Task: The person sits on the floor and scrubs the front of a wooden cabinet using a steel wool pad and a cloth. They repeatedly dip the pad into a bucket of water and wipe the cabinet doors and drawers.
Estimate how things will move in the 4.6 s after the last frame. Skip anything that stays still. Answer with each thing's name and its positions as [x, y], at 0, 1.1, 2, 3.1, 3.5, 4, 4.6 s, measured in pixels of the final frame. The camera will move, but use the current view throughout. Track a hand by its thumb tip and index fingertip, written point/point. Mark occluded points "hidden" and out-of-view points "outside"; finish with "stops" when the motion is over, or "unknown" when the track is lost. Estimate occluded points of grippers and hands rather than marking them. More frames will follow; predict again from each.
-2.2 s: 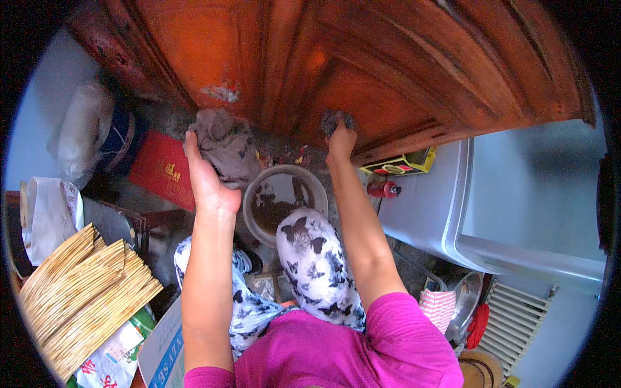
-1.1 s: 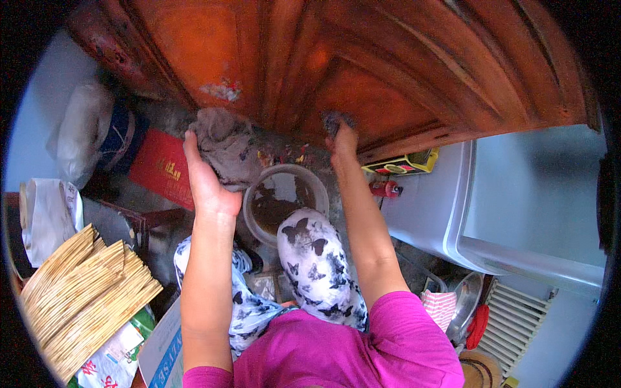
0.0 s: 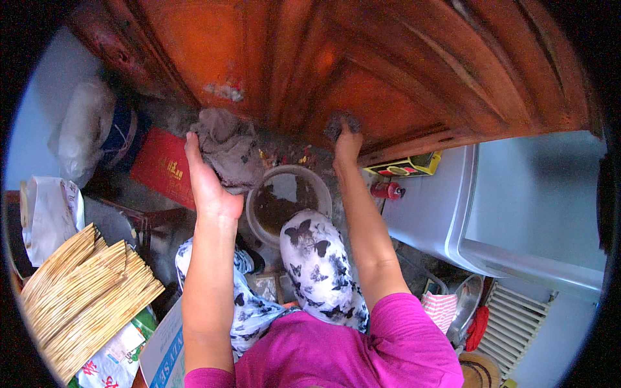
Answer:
steel wool pad: [341, 126] [339, 131] [338, 129] [340, 132] [308, 138] [325, 152] [352, 155]
left hand: [194, 137]/[220, 119] [197, 136]/[224, 119] [196, 135]/[223, 119] [195, 135]/[223, 118] [202, 127]/[232, 112] [201, 131]/[231, 115] [186, 137]/[213, 119]
right hand: [342, 121]/[342, 124] [340, 123]/[337, 125] [341, 120]/[337, 123] [340, 124]/[341, 134] [315, 134]/[311, 137] [329, 142]/[326, 144] [358, 151]/[355, 151]

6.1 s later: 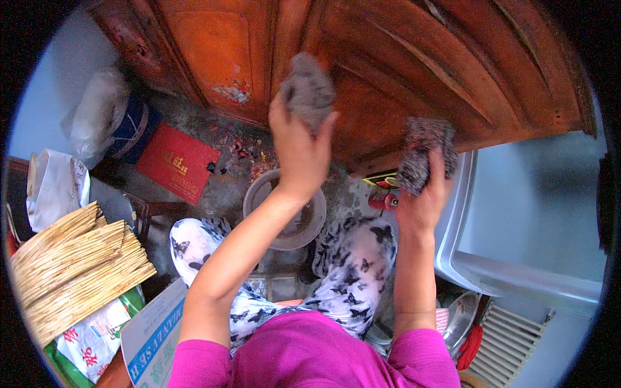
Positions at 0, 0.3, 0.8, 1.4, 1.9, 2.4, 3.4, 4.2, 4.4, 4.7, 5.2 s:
steel wool pad: [425, 153] [433, 148] [431, 171] [418, 159] [421, 161] [423, 166] [440, 167] [297, 125] [277, 150] [226, 134] [226, 139]
grey-brown cloth: [309, 91] [340, 102] [301, 154] [349, 175] [307, 155] [298, 159] [379, 134] [316, 175] [321, 173] [404, 159] [338, 162]
left hand: [331, 116]/[309, 89] [348, 125]/[347, 109] [321, 157]/[312, 153] [342, 175]/[343, 175] [313, 163]/[301, 150] [316, 170]/[312, 176] [372, 120]/[380, 126] [258, 107]/[303, 108] [262, 132]/[299, 116] [217, 123]/[236, 113] [221, 124]/[233, 119]
right hand: [436, 146]/[430, 132] [441, 148]/[439, 136] [440, 170]/[435, 164] [427, 158]/[420, 149] [432, 160]/[424, 150] [436, 163]/[423, 155] [450, 168]/[441, 155] [328, 189]/[316, 133] [305, 181]/[312, 158] [406, 157]/[396, 141] [332, 173]/[349, 147]

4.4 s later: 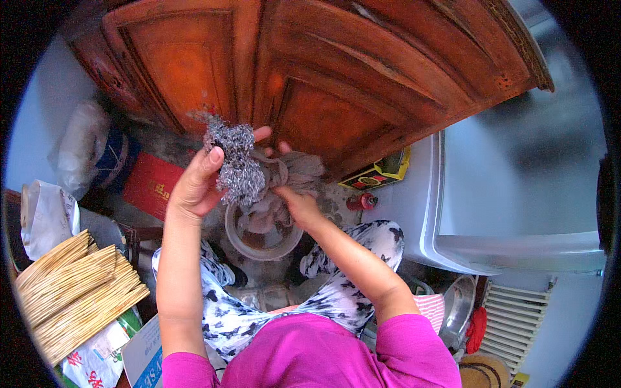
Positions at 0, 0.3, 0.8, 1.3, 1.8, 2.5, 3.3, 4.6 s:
steel wool pad: [234, 160] [192, 154] [193, 158] [187, 151] [175, 151] [177, 153] [204, 161] [208, 157]
grey-brown cloth: [287, 179] [365, 152] [307, 168] [323, 167] [326, 176] [320, 178] [329, 179] [326, 174]
left hand: [216, 145]/[252, 127] [183, 145]/[199, 133] [186, 145]/[198, 140] [178, 142]/[185, 134] [161, 144]/[170, 134] [162, 146]/[173, 137] [202, 159]/[201, 145] [210, 151]/[211, 144]
right hand: [273, 188]/[277, 167] [366, 150]/[356, 137] [304, 180]/[316, 152] [312, 158]/[317, 157] [320, 163]/[317, 161] [309, 163]/[304, 161] [328, 166]/[323, 164] [327, 162]/[318, 155]

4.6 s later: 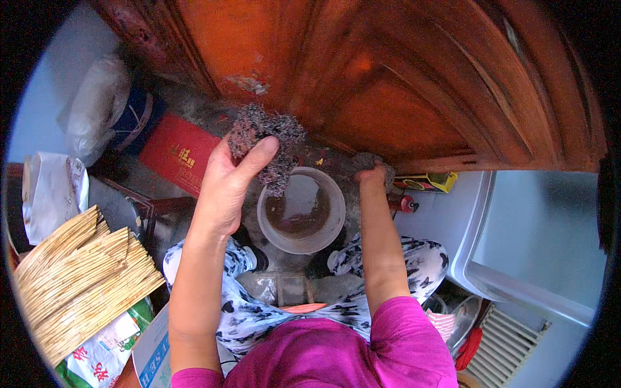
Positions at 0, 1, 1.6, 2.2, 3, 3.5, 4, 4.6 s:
steel wool pad: [266, 145] [250, 147] [245, 142] [229, 141] [268, 144] [272, 138] [324, 178] [296, 148]
grey-brown cloth: [372, 166] [334, 121] [365, 166] [323, 149] hidden hidden [354, 129] [364, 146]
left hand: [271, 140]/[270, 128] [254, 145]/[253, 131] [246, 135]/[247, 121] [219, 132]/[230, 116] [271, 135]/[276, 124] [277, 131]/[284, 128] [332, 207]/[317, 178] [311, 159]/[301, 140]
right hand: [375, 154]/[367, 144] [316, 122]/[356, 116] [363, 154]/[355, 147] [343, 139]/[333, 131] [338, 136]/[325, 133] [328, 131]/[313, 132] [360, 128]/[339, 128] [362, 130]/[349, 125]

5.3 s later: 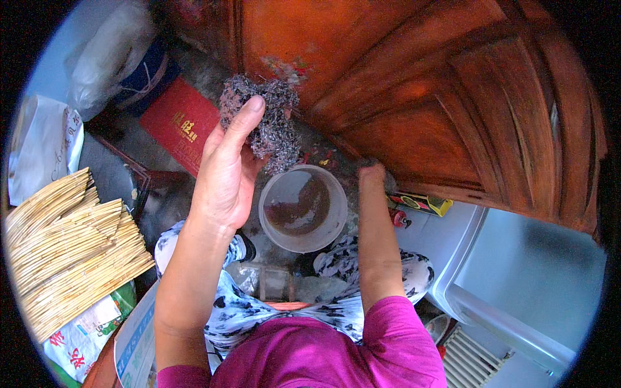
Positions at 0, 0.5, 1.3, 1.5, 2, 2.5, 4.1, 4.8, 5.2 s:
steel wool pad: [262, 120] [290, 123] [291, 123] [283, 117] [280, 121] [283, 126] [281, 122] [279, 127] [290, 125]
grey-brown cloth: [376, 173] [328, 146] [395, 147] [448, 191] [366, 171] [394, 161] [350, 164] [340, 162] [363, 170]
left hand: [254, 100]/[269, 94] [281, 101]/[295, 97] [283, 104]/[296, 96] [277, 102]/[290, 94] [273, 103]/[287, 97] [278, 106]/[290, 101] [277, 101]/[290, 95] [279, 109]/[289, 105] [284, 105]/[295, 100]
right hand: [381, 148]/[371, 138] [330, 135]/[317, 130] [418, 163]/[417, 141] [421, 181]/[444, 172] [370, 168]/[384, 170] [370, 160]/[377, 150] [363, 155]/[364, 160] [361, 156]/[359, 156] [376, 163]/[380, 167]

